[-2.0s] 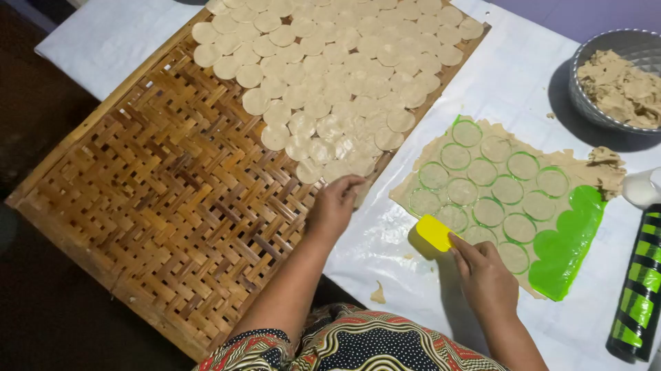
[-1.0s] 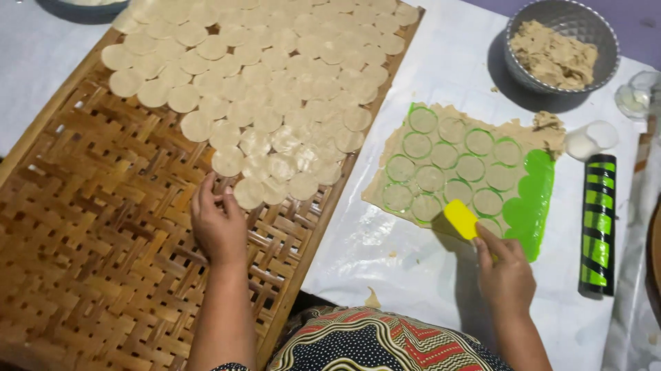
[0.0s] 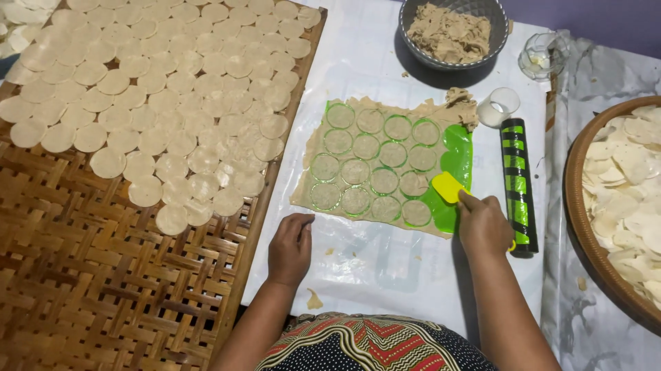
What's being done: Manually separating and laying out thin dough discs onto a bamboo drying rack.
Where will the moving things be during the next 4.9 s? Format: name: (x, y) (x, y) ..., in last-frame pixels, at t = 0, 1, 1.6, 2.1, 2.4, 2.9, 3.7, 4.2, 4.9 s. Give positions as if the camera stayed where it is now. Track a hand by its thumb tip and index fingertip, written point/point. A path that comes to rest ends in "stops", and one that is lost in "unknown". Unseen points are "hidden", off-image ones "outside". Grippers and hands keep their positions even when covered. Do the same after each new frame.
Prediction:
yellow spatula: (451, 190) (467, 115) (469, 92) (494, 182) (463, 230) (448, 238) (439, 169) (442, 166) (404, 178)
ragged dough trimming: (437, 111) (446, 111) (465, 102) hidden hidden hidden hidden hidden hidden
thin dough strip: (427, 230) (427, 230) (427, 230) (427, 230) (427, 230) (396, 240) (391, 226) (380, 210) (372, 208)
left hand: (307, 227)/(313, 221) (310, 226)/(319, 222) (310, 228)/(316, 220) (308, 228)/(315, 221) (308, 227)/(314, 221) (398, 252)/(398, 231) (389, 223)/(389, 222) (368, 196)/(367, 196) (377, 203)/(381, 198)
right hand: (462, 207)/(462, 197) (480, 120)/(479, 120) (495, 110)/(483, 95) (512, 194)/(507, 184) (479, 244)/(473, 233) (466, 247)/(464, 230) (434, 186)/(444, 181) (445, 183)/(448, 182) (381, 208)/(382, 204)

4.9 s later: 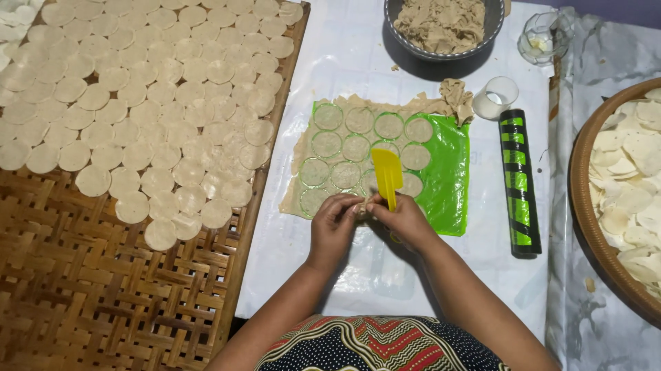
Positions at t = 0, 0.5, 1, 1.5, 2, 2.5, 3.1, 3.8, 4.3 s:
yellow spatula: (388, 179) (354, 206) (357, 204) (471, 112) (474, 90) (447, 188) (427, 182) (368, 207) (333, 234)
thin dough disc: (415, 157) (415, 157) (415, 157) (415, 157) (415, 157) (415, 157) (415, 157) (336, 197) hidden
thin dough strip: (360, 209) (340, 215) (337, 216) (423, 145) (454, 102) hidden hidden hidden hidden
left hand: (359, 208)/(363, 203) (327, 203)/(327, 200) (337, 219)/(338, 204) (327, 219)/(332, 212) (328, 229)/(336, 221) (328, 228)/(335, 222) (324, 232)/(331, 224) (318, 202)/(330, 199) (232, 235)/(231, 226)
right hand: (366, 211)/(367, 206) (361, 225)/(359, 211) (352, 222)/(351, 213) (430, 138)/(432, 137) (469, 110)/(481, 93) (460, 207)/(456, 204) (439, 199)/(434, 188) (390, 227)/(379, 208) (356, 250)/(346, 235)

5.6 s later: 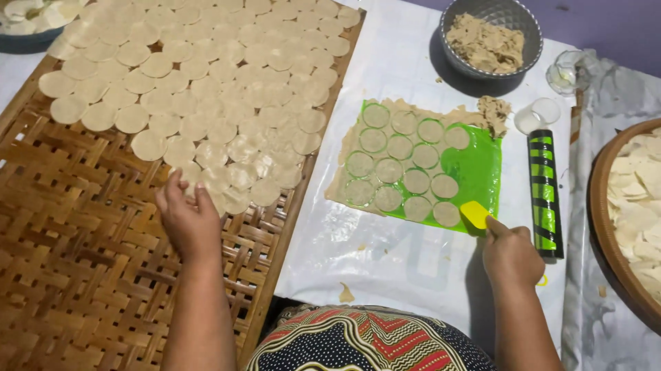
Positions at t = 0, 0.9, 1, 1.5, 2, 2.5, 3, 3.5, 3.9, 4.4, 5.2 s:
yellow spatula: (478, 216) (450, 191) (416, 204) (354, 219) (366, 223) (375, 223) (481, 227) (463, 234) (457, 217) (381, 225) (372, 228)
thin dough disc: (187, 177) (185, 197) stops
thin dough disc: (444, 187) (436, 177) (394, 191) (319, 209) (186, 181) (155, 172) (151, 172) stops
thin dough disc: (446, 214) (446, 214) (446, 214) (446, 214) (446, 214) (446, 214) (446, 214) (446, 214) (443, 201) (354, 218) (164, 197)
left hand: (198, 187)/(180, 171) (351, 207)/(358, 202) (356, 201)/(373, 211) (310, 207)/(311, 203) (169, 182)/(172, 179) (135, 174)/(138, 168) (169, 167)/(154, 151) (281, 181)/(279, 163) (338, 200)/(340, 185) (344, 211)/(347, 209) (148, 198)/(150, 195)
right hand: (489, 234)/(490, 223) (457, 212)/(459, 195) (426, 221)/(425, 201) (377, 238)/(367, 221) (388, 241)/(380, 223) (396, 243)/(390, 224) (494, 251)/(494, 236) (474, 255)/(471, 241) (468, 236)/(468, 221) (400, 243)/(390, 225) (395, 246)/(387, 230)

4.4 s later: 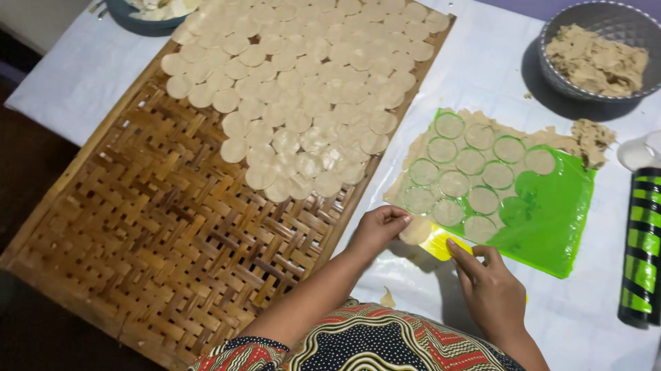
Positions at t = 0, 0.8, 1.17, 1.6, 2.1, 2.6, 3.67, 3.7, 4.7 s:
yellow spatula: (442, 243) (431, 244) (451, 238) (544, 233) (536, 206) (543, 173) (594, 159) (598, 162) (565, 175)
thin dough disc: (415, 230) (247, 174) (237, 172) stops
star-shaped dough scrap: hidden hidden hidden (527, 171) (527, 171) (518, 169) hidden hidden (580, 175)
left hand: (406, 221)/(408, 220) (236, 172)/(238, 170) (221, 173)/(218, 162) (296, 178)/(295, 162) (399, 230)/(405, 226) (399, 229)/(405, 227) (397, 230)/(406, 223) stops
right hand: (459, 266)/(452, 245) (452, 269)/(446, 250) (471, 265)/(469, 245) (551, 254)/(552, 243) (546, 227)/(547, 218) (553, 192)/(552, 185) (613, 175)/(605, 167) (618, 179)/(609, 170) (574, 192)/(578, 185)

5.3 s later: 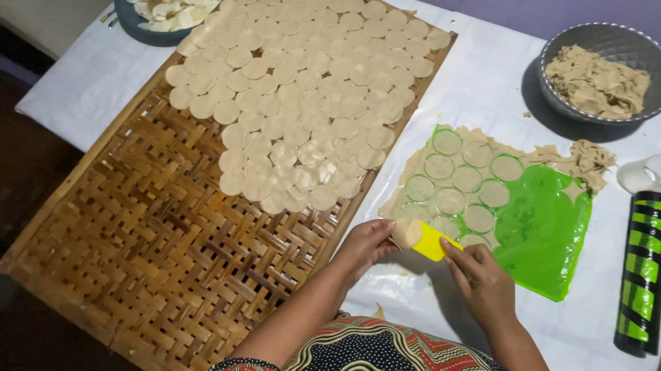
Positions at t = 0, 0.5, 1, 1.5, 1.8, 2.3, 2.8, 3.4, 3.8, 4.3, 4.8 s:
yellow spatula: (432, 242) (408, 256) (425, 254) (541, 207) (531, 194) (522, 182) (415, 245) (399, 249) (431, 236) (512, 223) (510, 206)
thin dough disc: (406, 233) (348, 217) (343, 210) stops
thin dough disc: (506, 167) (506, 167) (506, 167) (506, 167) (506, 167) (510, 161) (388, 232) (314, 217) (306, 216) stops
left hand: (391, 226)/(398, 227) (350, 221)/(349, 216) (333, 207)/(335, 200) (335, 203)/(334, 189) (345, 212)/(346, 199) (380, 225)/(386, 213) (374, 226)/(376, 225) (302, 223)/(294, 205) (290, 222)/(282, 202) (291, 218)/(278, 205) (339, 225)/(336, 210)
right hand: (451, 264)/(444, 245) (430, 277)/(423, 257) (446, 277)/(440, 257) (549, 225)/(551, 216) (542, 212)/(539, 203) (533, 200)/(536, 188) (432, 262)/(423, 245) (420, 267)/(414, 249) (450, 260)/(447, 241) (523, 241)/(522, 232) (521, 227)/(525, 215)

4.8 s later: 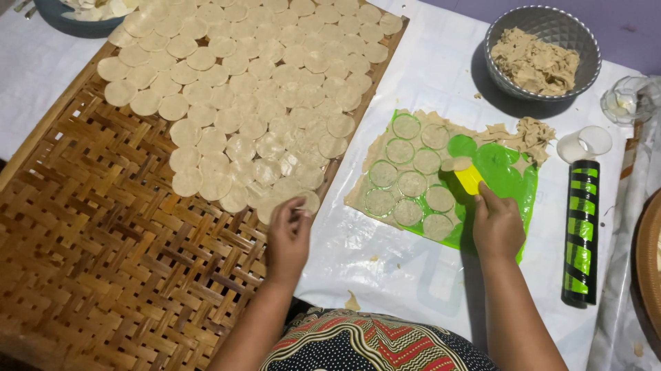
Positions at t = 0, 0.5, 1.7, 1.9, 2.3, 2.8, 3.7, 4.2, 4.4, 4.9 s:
yellow spatula: (470, 180) (387, 235) (407, 209) (457, 182) (459, 160) (472, 138) (515, 161) (455, 133) (423, 120) (459, 135)
thin dough disc: (455, 164) (364, 231) (246, 219) stops
jagged dough offcut: (477, 134) (477, 134) (477, 134) (477, 134) (477, 134) (496, 129) stops
left hand: (308, 215)/(304, 201) (350, 222)/(359, 221) (230, 224)/(207, 200) (230, 222)/(203, 202) (347, 232)/(346, 213) (350, 237)/(352, 219) stops
right hand: (481, 199)/(483, 188) (411, 250)/(400, 234) (425, 230)/(422, 211) (470, 205)/(473, 191) (471, 178)/(471, 169) (479, 147)/(480, 142) (532, 172)/(522, 181) (452, 147)/(452, 140) (428, 135)/(429, 121) (460, 152)/(458, 145)

